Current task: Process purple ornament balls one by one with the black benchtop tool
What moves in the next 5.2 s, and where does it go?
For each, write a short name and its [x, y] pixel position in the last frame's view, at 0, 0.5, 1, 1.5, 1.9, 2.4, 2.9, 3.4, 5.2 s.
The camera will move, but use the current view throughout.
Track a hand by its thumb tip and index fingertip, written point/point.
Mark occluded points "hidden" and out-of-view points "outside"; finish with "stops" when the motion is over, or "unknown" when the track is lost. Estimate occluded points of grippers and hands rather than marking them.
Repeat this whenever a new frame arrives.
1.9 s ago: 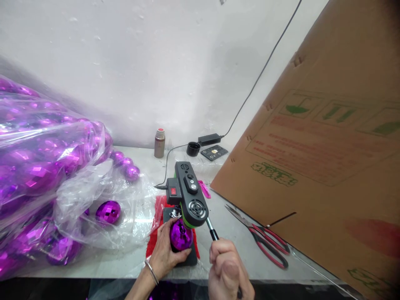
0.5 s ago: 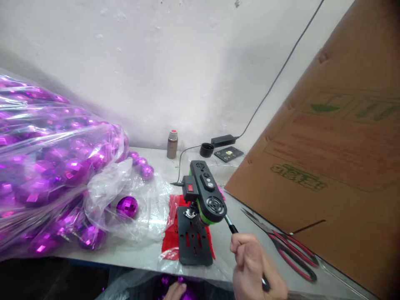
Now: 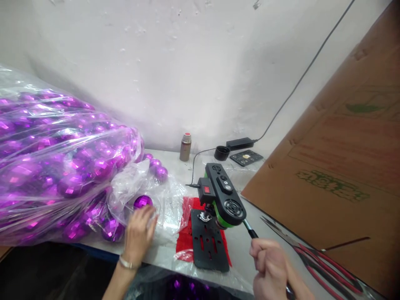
purple faceted ornament ball: [143, 205] [165, 204] [200, 232] [209, 237] [212, 238] [212, 239] [212, 239] [212, 239] hidden
black-handled lever of the benchtop tool: [271, 263] [279, 260] [281, 257] [283, 258] [279, 261] [272, 269] [271, 271] [270, 268] [270, 264]
crumpled clear plastic bag: [141, 197] [141, 197] [141, 197] [141, 197] [141, 197] [141, 197] [141, 197] [141, 197] [134, 190]
left hand: [157, 219]/[158, 216] [164, 203]/[162, 196] [204, 237]/[188, 215] [211, 251]/[200, 222] [213, 254]/[206, 223] [211, 254]/[206, 223] [212, 254]/[205, 223] [212, 255]/[206, 223] [140, 181]/[136, 170]
right hand: [270, 245]/[262, 277] [275, 238]/[267, 273] [275, 234]/[263, 264] [276, 238]/[263, 267] [271, 247]/[260, 272] [268, 257]/[257, 280] [270, 262]/[255, 281] [278, 265]/[254, 280] [273, 250]/[258, 277]

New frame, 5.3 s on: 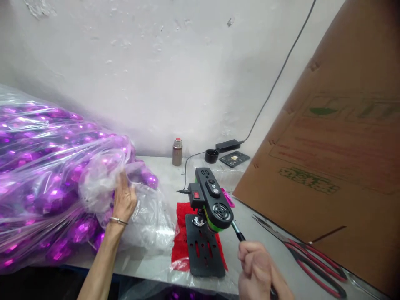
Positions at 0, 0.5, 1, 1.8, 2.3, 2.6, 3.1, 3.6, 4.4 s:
purple faceted ornament ball: hidden hidden [135, 199] [153, 217] [170, 232] [181, 256] [191, 290] [190, 288] [184, 278]
black-handled lever of the benchtop tool: [256, 264] [256, 269] [254, 264] [256, 269] [255, 267] [259, 255] stops
crumpled clear plastic bag: [118, 193] [130, 205] stops
left hand: [132, 183]/[124, 169] [139, 207]/[142, 212] [149, 200]/[144, 198] [155, 210]/[153, 211] [161, 222]/[172, 220] [178, 248]/[176, 236] outside/[181, 262] outside/[175, 257] [183, 286]/[174, 263]
right hand: [258, 250]/[248, 279] [254, 256]/[247, 283] [252, 256]/[245, 283] [254, 257]/[245, 283] [250, 254]/[241, 274] [239, 263]/[244, 247] outside/[198, 265] outside/[202, 269] [185, 295]/[193, 271]

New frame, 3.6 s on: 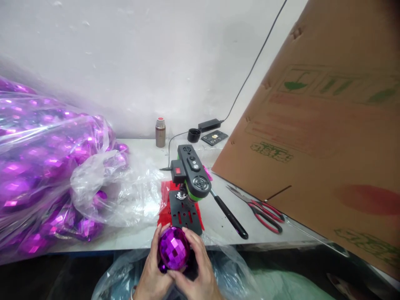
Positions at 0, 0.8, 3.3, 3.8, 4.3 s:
purple faceted ornament ball: hidden hidden [131, 200] [148, 203] [164, 209]
left hand: [180, 268]/[161, 227] [168, 249]/[160, 232] [137, 194]/[132, 190] [138, 195]/[152, 196] [163, 208]/[159, 201]
right hand: [171, 268]/[184, 233] [170, 255]/[176, 236] unknown

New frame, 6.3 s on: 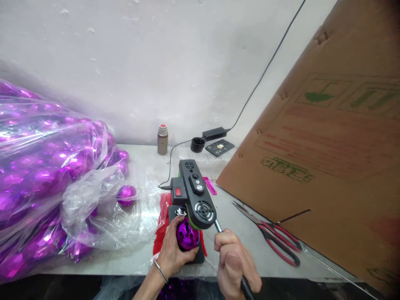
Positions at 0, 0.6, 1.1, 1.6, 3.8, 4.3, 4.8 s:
purple faceted ornament ball: [126, 196] [126, 196] [126, 196] [126, 196] [135, 187] [152, 193] [150, 240]
black-handled lever of the benchtop tool: [234, 265] [236, 268] [234, 267] [222, 265] [240, 258] stops
left hand: [193, 246]/[182, 218] [193, 246]/[182, 218] [193, 246]/[183, 218] [194, 245]/[185, 217] [136, 196]/[130, 187] [155, 185]/[151, 189] [141, 223]/[159, 230]
right hand: [232, 251]/[221, 267] [230, 250]/[219, 265] [227, 248]/[217, 262] [221, 252]/[211, 264] unknown

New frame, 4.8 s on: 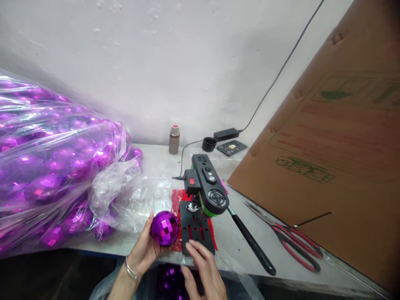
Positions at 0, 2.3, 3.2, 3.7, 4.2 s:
purple faceted ornament ball: [164, 228] [199, 227] stops
black-handled lever of the benchtop tool: [252, 243] [252, 243] [247, 252] stops
left hand: [156, 211]/[171, 221] [203, 233]/[190, 211] stops

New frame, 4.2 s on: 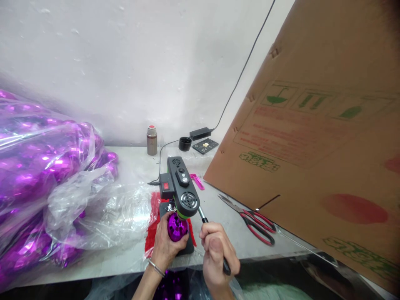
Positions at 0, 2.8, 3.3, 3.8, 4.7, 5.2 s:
purple faceted ornament ball: hidden [125, 188] [137, 222] [149, 222] [166, 222] [170, 226]
black-handled lever of the benchtop tool: [216, 245] hidden [218, 233] [218, 234] stops
left hand: [183, 232]/[172, 212] [131, 190]/[128, 183] [128, 220]/[141, 220] unknown

